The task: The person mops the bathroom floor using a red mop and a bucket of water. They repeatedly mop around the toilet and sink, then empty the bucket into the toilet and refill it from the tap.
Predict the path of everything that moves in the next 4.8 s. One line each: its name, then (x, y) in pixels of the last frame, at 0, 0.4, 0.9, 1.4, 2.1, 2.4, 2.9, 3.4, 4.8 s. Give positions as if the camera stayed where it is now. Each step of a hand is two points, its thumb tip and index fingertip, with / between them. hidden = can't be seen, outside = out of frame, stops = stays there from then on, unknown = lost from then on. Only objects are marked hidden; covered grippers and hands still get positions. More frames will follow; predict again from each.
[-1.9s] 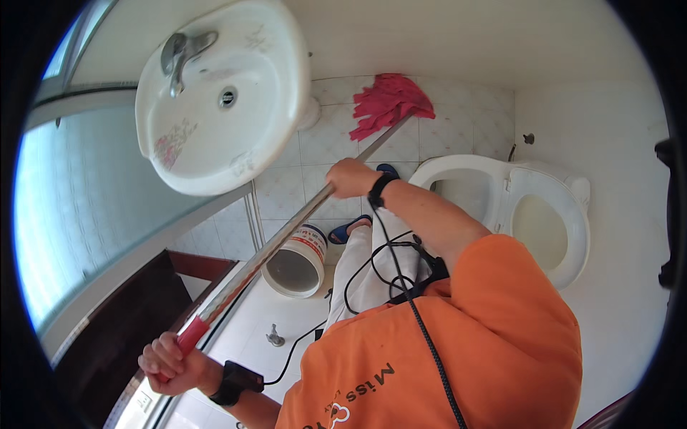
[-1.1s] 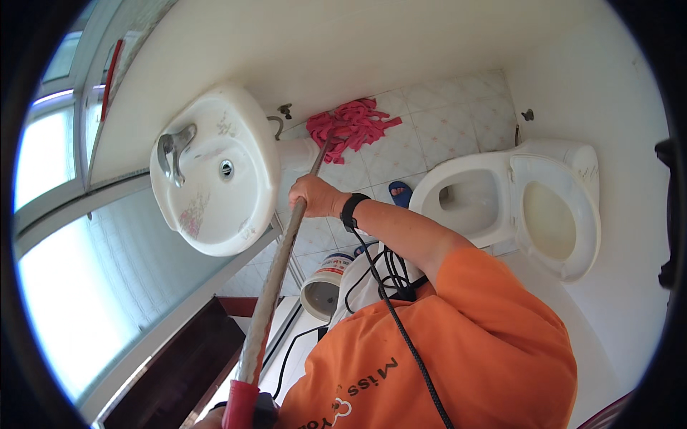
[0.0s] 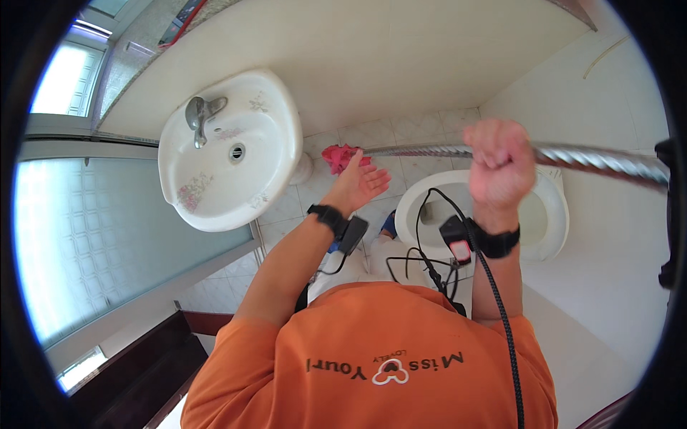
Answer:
red mop with metal handle: (435, 151) (431, 151) (394, 123) (402, 133) (359, 147) (373, 153) (446, 140) (507, 142) (341, 205)
left hand: (361, 154)/(377, 167) (406, 147)/(403, 149) (367, 132)/(368, 136) (374, 143)/(376, 144) (321, 152)/(322, 154) (345, 170)/(342, 166) (434, 149)/(432, 150) (506, 159)/(504, 164) outside/(229, 427)
right hand: (516, 129)/(506, 160) (604, 184)/(586, 202) (646, 214)/(636, 233) (632, 189)/(626, 209) (449, 129)/(446, 140) (464, 142)/(467, 153) (553, 170)/(554, 188) (605, 198)/(596, 214) (325, 206)/(335, 202)

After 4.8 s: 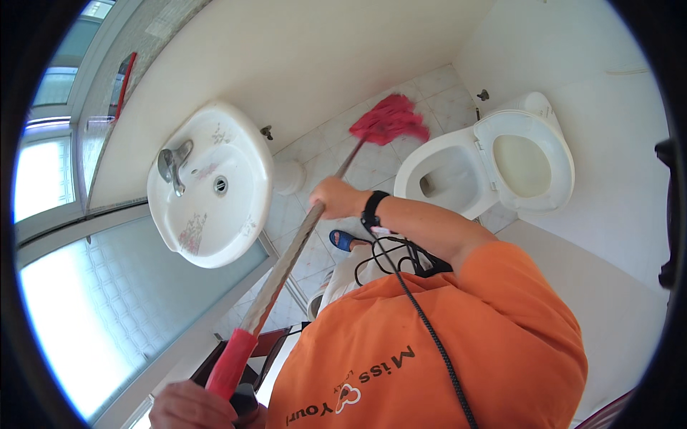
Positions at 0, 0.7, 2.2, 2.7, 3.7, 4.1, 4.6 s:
red mop with metal handle: (311, 219) (335, 158) (294, 244) (378, 143) (291, 269) (320, 236) (420, 121)
left hand: outside (135, 357)/(163, 355) outside (259, 285)/(255, 301) outside (135, 416)/(168, 427) (293, 169)/(295, 200)
right hand: (313, 214)/(322, 207) (336, 172)/(335, 168) (299, 255)/(302, 249) (390, 152)/(391, 146) (304, 270)/(304, 264) (325, 239)/(328, 233) (408, 128)/(412, 123)

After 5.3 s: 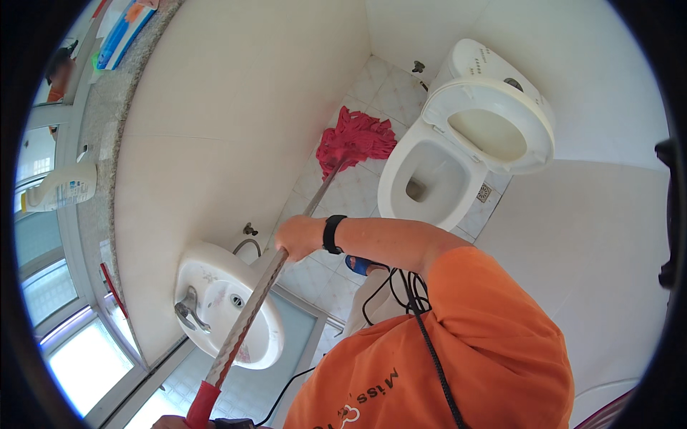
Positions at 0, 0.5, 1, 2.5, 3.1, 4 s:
red mop with metal handle: (278, 261) (333, 198) (286, 332) (491, 323) (534, 336) (469, 321)
left hand: outside (204, 393)/(222, 387) outside outside outside outside
right hand: (290, 257)/(293, 249) (335, 188)/(337, 180) (283, 306)/(288, 300) (453, 276)/(459, 279) (493, 260)/(498, 268) (436, 275)/(441, 272)

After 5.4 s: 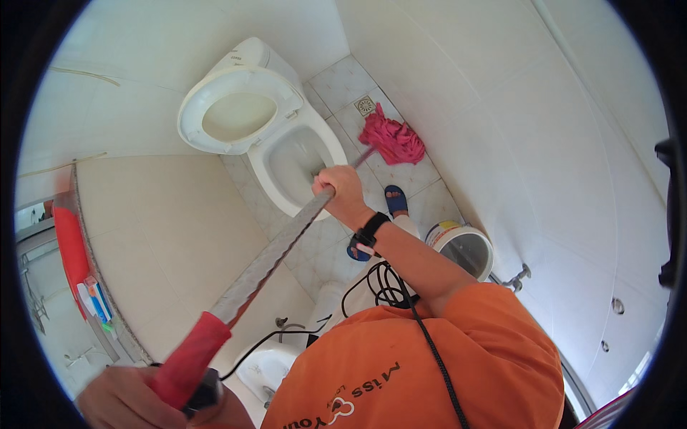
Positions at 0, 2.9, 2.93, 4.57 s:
red mop with metal handle: (320, 201) (297, 352) (297, 352) (383, 174)
right hand: (318, 188)/(325, 191) (328, 310)/(333, 303) (329, 310)/(333, 301) (377, 199)/(379, 190)

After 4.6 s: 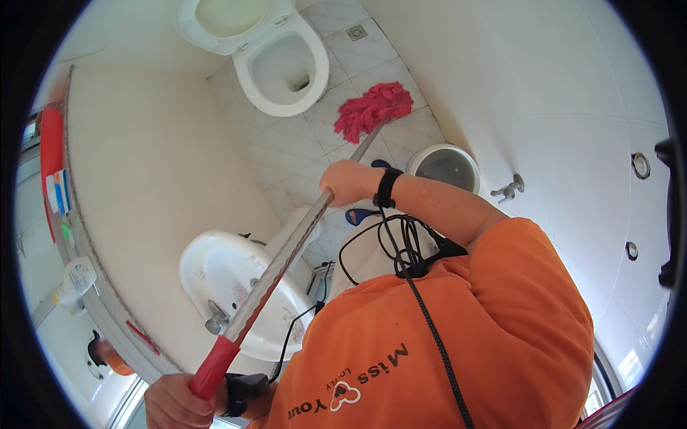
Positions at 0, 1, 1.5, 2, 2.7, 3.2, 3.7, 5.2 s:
red mop with metal handle: (321, 204) (270, 250) (259, 289) (258, 313) (252, 330) (281, 220) (276, 223) (264, 242)
right hand: (331, 204)/(334, 195) (272, 254)/(279, 247) (272, 287)/(274, 278) (281, 292)/(284, 283) (286, 298)/(289, 289) (266, 227)/(279, 228) (265, 227)/(280, 234) (253, 245)/(265, 250)

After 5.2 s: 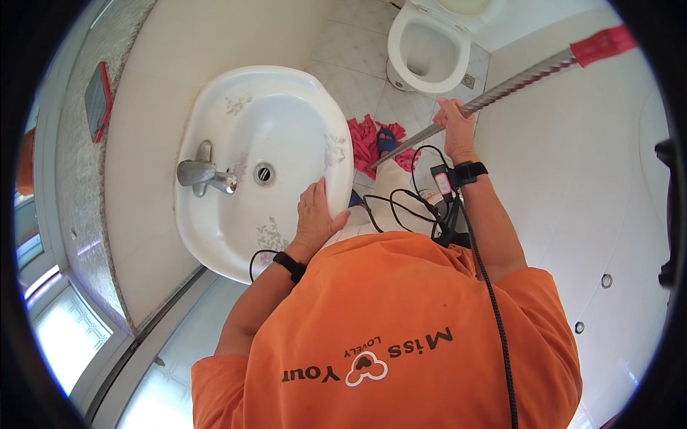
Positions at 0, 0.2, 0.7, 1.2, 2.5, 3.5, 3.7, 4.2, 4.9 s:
red mop with metal handle: (467, 109) (480, 129) (507, 143) (526, 165) (533, 184) (531, 177) stops
left hand: (343, 215)/(322, 179) (344, 212)/(321, 178) (342, 209)/(321, 176) (340, 210)/(318, 177) (330, 132)/(291, 111) (335, 132)/(296, 110) stops
right hand: (440, 99)/(446, 114) (458, 114)/(465, 131) (629, 135)/(605, 156) (600, 167)/(594, 179) (575, 194)/(569, 209) (574, 182)/(568, 199) stops

